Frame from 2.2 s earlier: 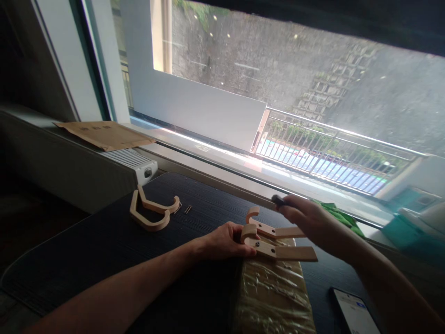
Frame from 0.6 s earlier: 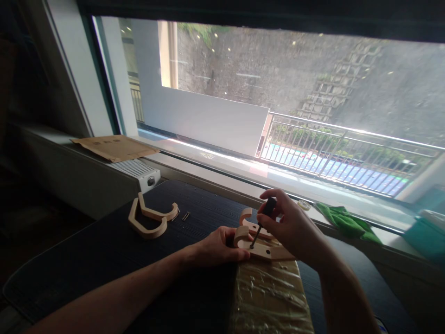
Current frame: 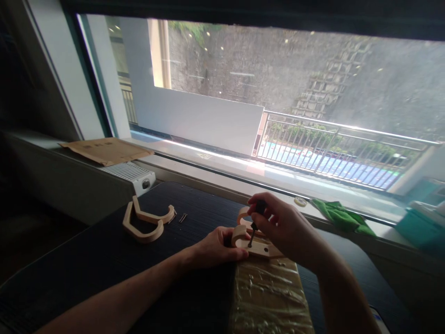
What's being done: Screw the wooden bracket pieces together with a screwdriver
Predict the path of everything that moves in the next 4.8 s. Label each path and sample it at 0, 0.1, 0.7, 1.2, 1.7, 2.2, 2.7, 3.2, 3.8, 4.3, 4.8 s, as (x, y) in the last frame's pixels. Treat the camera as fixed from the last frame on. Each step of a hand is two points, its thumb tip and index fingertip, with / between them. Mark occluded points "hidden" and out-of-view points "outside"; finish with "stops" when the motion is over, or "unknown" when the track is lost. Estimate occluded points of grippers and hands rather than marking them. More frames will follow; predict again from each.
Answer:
left hand: (248, 255)/(250, 244) (249, 256)/(250, 245) (248, 256)/(250, 242) (249, 256)/(251, 242) (248, 255)/(250, 243) (247, 255)/(250, 243) (247, 257)/(251, 242) (243, 247)/(243, 237) (239, 244)/(244, 224) stops
right hand: (253, 216)/(250, 206) (254, 215)/(250, 207) (257, 212)/(252, 203) (257, 209)/(251, 202) (255, 212)/(254, 215) (253, 213)/(252, 212) (259, 212)/(254, 208) (259, 210)/(258, 208) (260, 211)/(256, 207) (261, 210)/(260, 209) (260, 207)/(263, 211)

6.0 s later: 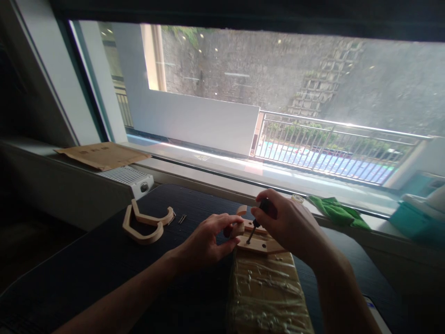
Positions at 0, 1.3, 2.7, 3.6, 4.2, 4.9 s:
black-handled screwdriver: (258, 220) (254, 222) (261, 217) (261, 212) (251, 234) (254, 236)
wooden hook bracket: (258, 245) (258, 245) (258, 245) (256, 244) (243, 244) (246, 247)
left hand: (236, 241)/(243, 223) (236, 241)/(243, 223) (236, 240)/(244, 223) (239, 246)/(244, 230) (245, 253)/(249, 243) (245, 255)/(250, 246)
right hand: (256, 209)/(259, 208) (253, 213)/(251, 212) (260, 202)/(262, 208) (258, 221)/(249, 214) (259, 243)/(256, 249) (258, 242)/(258, 248)

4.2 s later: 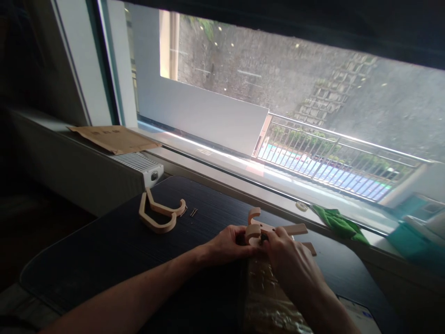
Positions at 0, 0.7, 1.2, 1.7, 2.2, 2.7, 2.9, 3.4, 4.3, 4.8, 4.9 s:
black-handled screwdriver: (266, 236) (268, 238) (290, 246) (271, 253) (323, 203) (288, 221) (279, 223) stops
wooden hook bracket: (259, 244) (261, 247) (269, 249) (271, 248) stops
right hand: (274, 245)/(269, 250) (273, 244)/(271, 250) (309, 259)/(310, 251) (293, 285)/(273, 257) (325, 219)/(307, 213) (291, 208)/(285, 201) (281, 209)/(273, 202) (279, 213)/(273, 208) (278, 212)/(277, 213) (279, 210)/(279, 216) (279, 209)/(280, 214)

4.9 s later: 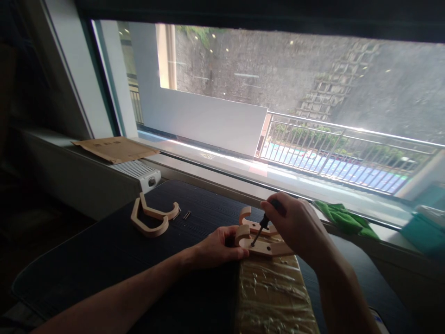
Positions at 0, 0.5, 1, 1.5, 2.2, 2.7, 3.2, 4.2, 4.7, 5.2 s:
left hand: (249, 255)/(254, 243) (247, 257)/(253, 244) (248, 258)/(253, 246) (248, 258)/(253, 245) (248, 257)/(254, 244) (248, 257)/(253, 245) (247, 252)/(249, 232) (244, 249)/(247, 239) stops
right hand: (264, 205)/(266, 211) (262, 207)/(264, 214) (259, 207)/(265, 215) (261, 210)/(267, 217) (266, 208)/(272, 213) (265, 209)/(268, 211) (262, 208)/(267, 215) (262, 217)/(259, 216) (264, 211)/(264, 212) (265, 209)/(268, 214)

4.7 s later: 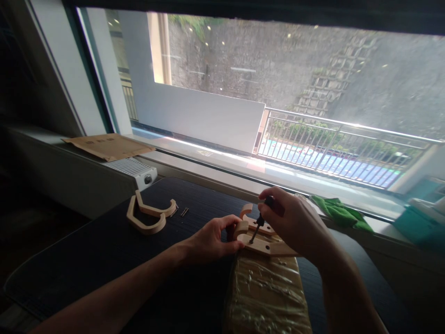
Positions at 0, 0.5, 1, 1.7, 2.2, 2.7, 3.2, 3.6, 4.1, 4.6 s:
left hand: (243, 244)/(245, 235) (243, 244)/(245, 234) (242, 245)/(245, 234) (243, 244)/(245, 235) (243, 245)/(246, 234) (243, 245)/(245, 235) (243, 245)/(244, 238) (244, 246)/(245, 239) (244, 247)/(247, 237) (235, 237)/(246, 224)
right hand: (262, 206)/(262, 207) (263, 204)/(266, 209) (264, 202)/(268, 211) (262, 202)/(263, 206) (262, 202)/(265, 207) (262, 202)/(261, 209) (258, 205)/(258, 211) (261, 208)/(263, 211) (253, 216)/(254, 206) (258, 216)/(255, 218)

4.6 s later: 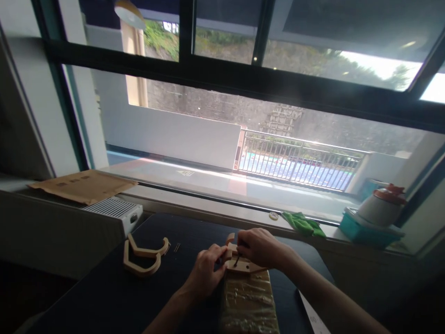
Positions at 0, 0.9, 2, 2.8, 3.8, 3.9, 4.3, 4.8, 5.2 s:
black-handled screwdriver: (239, 255) (239, 252) (237, 253) (236, 266) stops
wooden hook bracket: (243, 266) (242, 266) (242, 265) (240, 279) stops
left hand: (224, 265)/(231, 252) (224, 265)/(231, 251) (226, 265)/(230, 250) (218, 282)/(232, 264) stops
right hand: (239, 248)/(237, 248) (236, 247)/(237, 247) (236, 242)/(241, 245) (233, 258)/(240, 258) (234, 256)/(238, 257) (234, 255)/(240, 255) (233, 258)/(234, 262) (236, 257)/(235, 258) (236, 254)/(241, 257)

